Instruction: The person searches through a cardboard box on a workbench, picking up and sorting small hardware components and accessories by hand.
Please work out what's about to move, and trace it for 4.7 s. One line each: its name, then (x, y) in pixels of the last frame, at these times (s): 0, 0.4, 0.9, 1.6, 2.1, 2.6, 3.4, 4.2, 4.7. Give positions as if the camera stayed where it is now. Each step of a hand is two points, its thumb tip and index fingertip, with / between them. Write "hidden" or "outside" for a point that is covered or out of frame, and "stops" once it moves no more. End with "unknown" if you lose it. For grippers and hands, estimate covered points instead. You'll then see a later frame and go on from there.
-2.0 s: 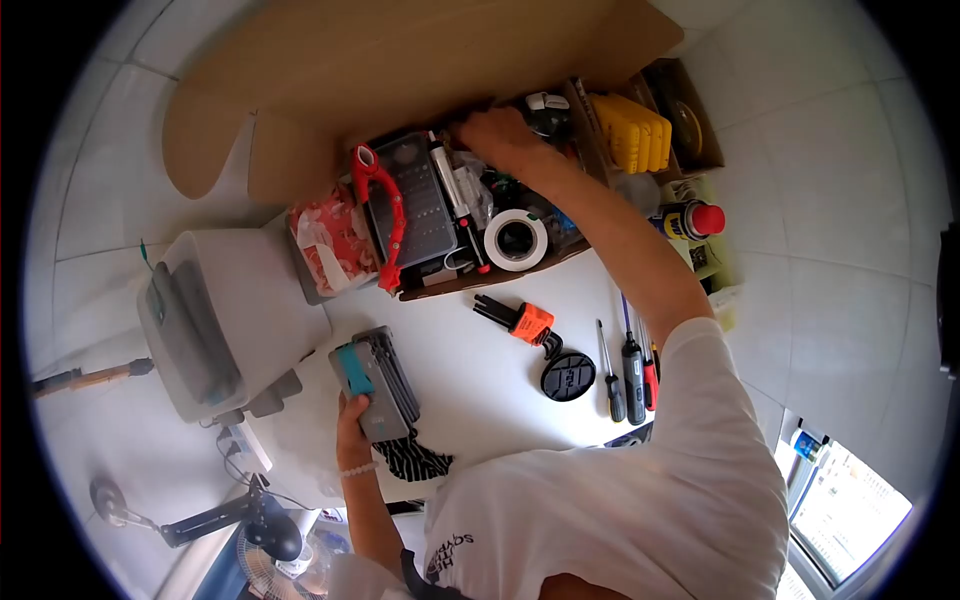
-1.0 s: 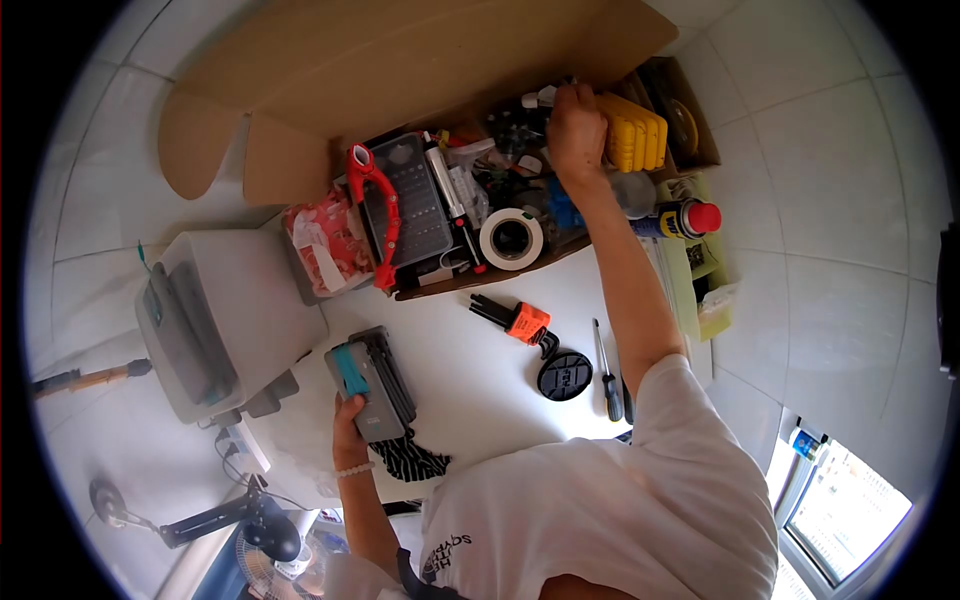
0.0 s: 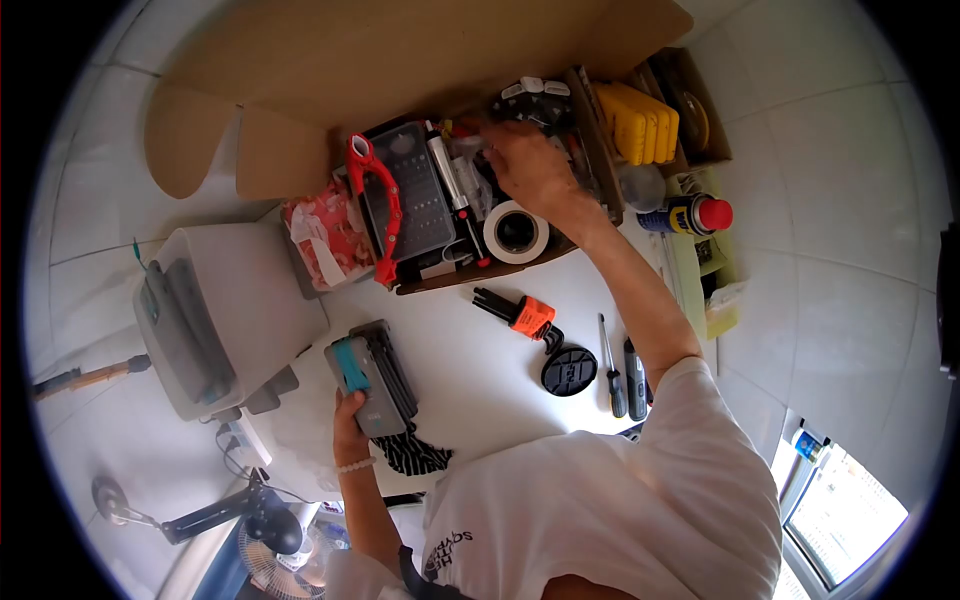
left hand: (357, 392)/(363, 366) (359, 392)/(363, 365) (356, 392)/(360, 367) (356, 392)/(359, 364) (356, 391)/(360, 365) (373, 389)/(369, 359) stops
right hand: (494, 152)/(490, 128) (464, 196)/(480, 155) (541, 168)/(521, 155) (519, 154)/(511, 141) (520, 150)/(516, 151) (522, 154)/(519, 151) (519, 153)/(501, 142) (523, 160)/(507, 153) (524, 162)/(515, 156)

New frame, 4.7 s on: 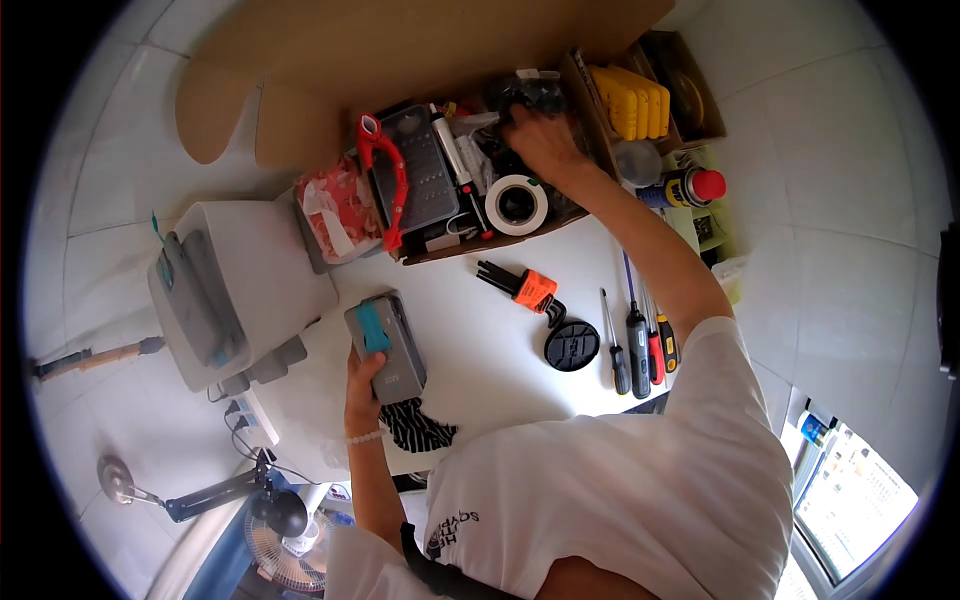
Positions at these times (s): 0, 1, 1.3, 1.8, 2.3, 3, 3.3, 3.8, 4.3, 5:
small white plastic clip: hidden (544, 151) (569, 215) (593, 289) (608, 331) (577, 369) (550, 348) (474, 309) (469, 300) (469, 320)
clear bag of black parts: (530, 96) (529, 100) (529, 100) (529, 100) (529, 100) (529, 100) (529, 100) (529, 100) (520, 90) (539, 218)
left hand: (381, 354)/(377, 326) (384, 355)/(379, 327) (393, 355)/(382, 327) (385, 351)/(382, 331) (382, 348)/(380, 330) (384, 351)/(384, 335) (384, 357)/(348, 334) (466, 300)/(484, 270) (465, 292)/(482, 273) (452, 298)/(483, 291)
right hand: (524, 141)/(516, 136) (552, 151)/(535, 138) (577, 216)/(561, 200) (603, 288)/(587, 271) (616, 331)/(602, 313) (585, 371)/(575, 352) (559, 352)/(554, 333) (531, 262)/(519, 245) (521, 115)/(505, 96) (579, 240)/(571, 232)

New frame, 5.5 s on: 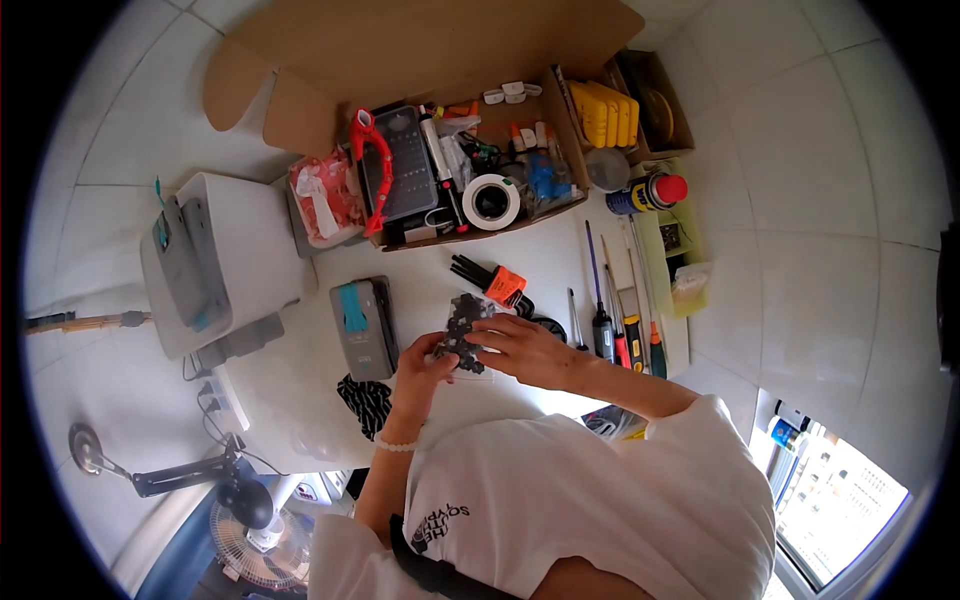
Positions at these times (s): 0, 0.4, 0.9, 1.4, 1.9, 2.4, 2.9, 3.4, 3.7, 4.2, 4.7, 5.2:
bunch of white plastic clips: (511, 93) (511, 93) (498, 89) (493, 98) (485, 102) (500, 109) (456, 265) (462, 262) (447, 267) (445, 270) (463, 279) (444, 302)
left hand: (454, 357)/(450, 337) (462, 371)/(446, 351) (457, 353)/(440, 337) (450, 323)/(447, 311) (447, 277)/(461, 274) (419, 239)/(459, 231) (441, 242)/(481, 237) (433, 248)/(458, 228) (420, 245)/(449, 230) (417, 243)/(449, 236) (436, 251)/(466, 252) (434, 281)/(446, 274)
right hand: (502, 354)/(485, 353) (513, 117)/(523, 94) (483, 103)/(518, 89) (494, 108)/(501, 94) (496, 109)/(484, 89) (496, 107)/(505, 92) (470, 279)/(463, 259) (486, 256)/(480, 213) (533, 141)/(528, 134) (521, 138)/(517, 130) (478, 283)/(476, 267) (534, 137)/(535, 131)

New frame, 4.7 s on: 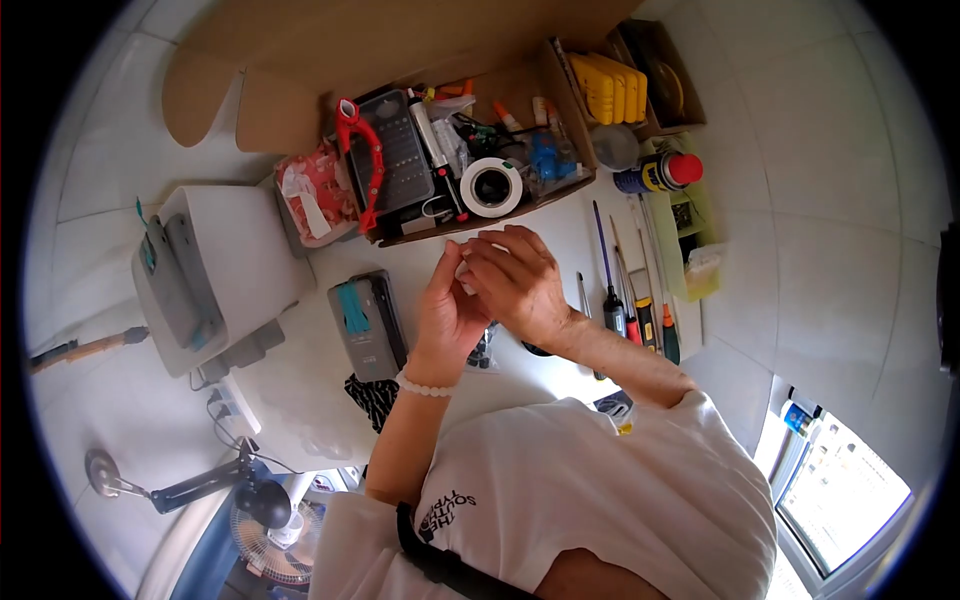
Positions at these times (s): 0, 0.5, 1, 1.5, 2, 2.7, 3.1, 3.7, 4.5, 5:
bunch of white plastic clips: (465, 276) (447, 301) (434, 310) (435, 314) (451, 329) (435, 330) (436, 317) (442, 306) stops
small glue bottle with orange cap: (540, 109) (538, 114) (536, 118) (534, 122) (509, 222) (551, 246) (549, 240) (534, 234) stops
small glue bottle with orange cap: (509, 118) (509, 118) (509, 118) (509, 118) (509, 118) (509, 118) (509, 118) (501, 114) (580, 216) (547, 222)
left hand: (434, 246)/(468, 246) (435, 279)/(447, 271) (417, 289)/(435, 279) (421, 294)/(438, 282) (440, 307)/(456, 285) (418, 306)/(438, 295) (418, 291)/(438, 282) (424, 281)/(446, 270) (423, 281)/(443, 272) (420, 275)/(439, 267)
right hand: (481, 280)/(479, 264) (534, 115)/(535, 109) (517, 110)/(519, 103) (562, 117)/(556, 96) (543, 233)/(520, 213) (546, 249)/(546, 234) (550, 249)/(549, 227) (515, 121)/(515, 116) (568, 223)/(573, 211) (590, 232)/(578, 211)

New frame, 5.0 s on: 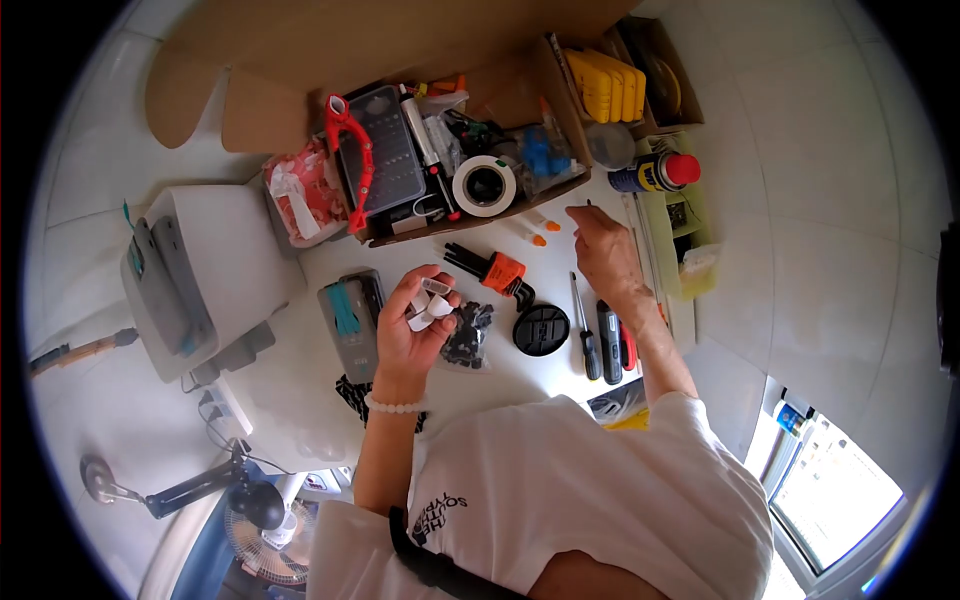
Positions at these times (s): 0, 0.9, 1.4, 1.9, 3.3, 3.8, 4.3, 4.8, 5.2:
bunch of white plastic clips: (429, 304) (427, 315) (425, 318) (438, 320) (422, 333) (448, 342) (462, 378) (463, 386) (467, 388)
small glue bottle with orange cap: (549, 117) (540, 112) (533, 109) (593, 222) (564, 237) hidden hidden hidden hidden
clear bag with blue plastic parts: (543, 154) (543, 154) (543, 154) (543, 154) (525, 146) (523, 244) (499, 344) (508, 354) (507, 364)
left hand: (411, 277)/(431, 268) (409, 290)/(431, 279) (406, 293)/(428, 282) (422, 292)/(443, 285) (405, 308)/(425, 297) (440, 316)/(456, 280) (457, 347)/(470, 338) (458, 356)/(476, 348) (468, 357)/(478, 353)
right hand: (585, 232)/(572, 211) (526, 113)/(518, 108) (536, 92)/(526, 79) (601, 213)/(603, 202) (556, 151)/(541, 135) (588, 210)/(566, 202) (551, 282)/(530, 276) (565, 297)/(538, 290) (527, 356)/(523, 320)

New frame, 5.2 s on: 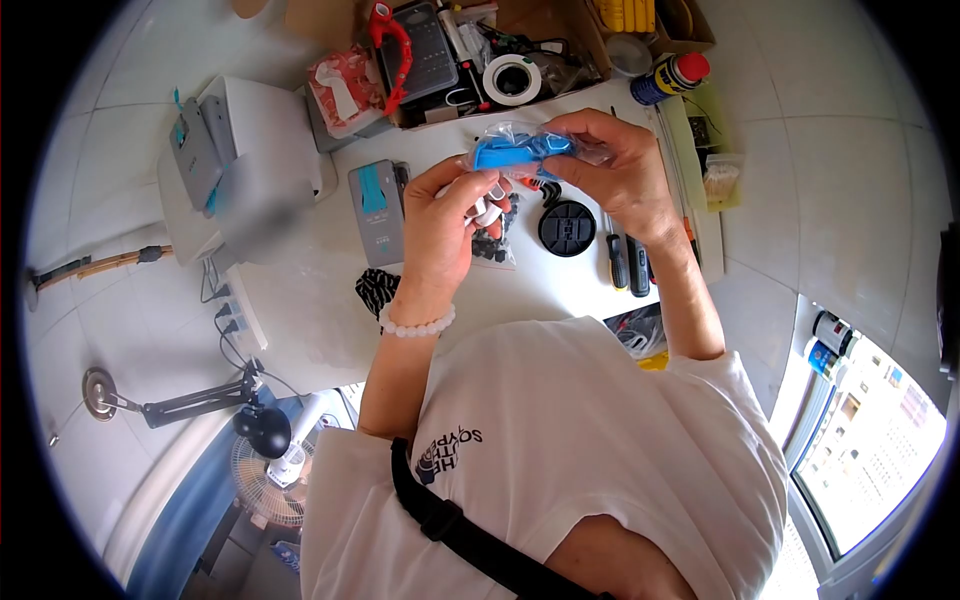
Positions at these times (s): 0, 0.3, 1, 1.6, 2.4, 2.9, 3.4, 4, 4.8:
bunch of white plastic clips: (485, 208) (479, 223) (492, 223) (498, 227) (489, 217) (489, 214) (458, 196) (441, 186) (448, 175)
clear bag with blue plastic parts: (523, 151) (535, 154) (547, 158) (550, 157) (541, 149) (540, 154) (584, 131) (573, 190) (565, 154)
left hand: (487, 173)/(498, 172) (476, 180)/(501, 176) (512, 190)/(515, 182) (500, 194)/(511, 190) (487, 177)/(497, 179) (490, 172)/(502, 180) (462, 164)/(478, 151) (435, 158)/(450, 149) (444, 151)/(459, 144)
right hand: (546, 170)/(541, 135) (576, 167)/(561, 145) (594, 184)/(566, 173) (609, 192)/(619, 110) (610, 178)/(609, 96) (583, 162)/(581, 114) (593, 124)/(593, 112) (578, 185)/(570, 171) (587, 68)/(579, 65)

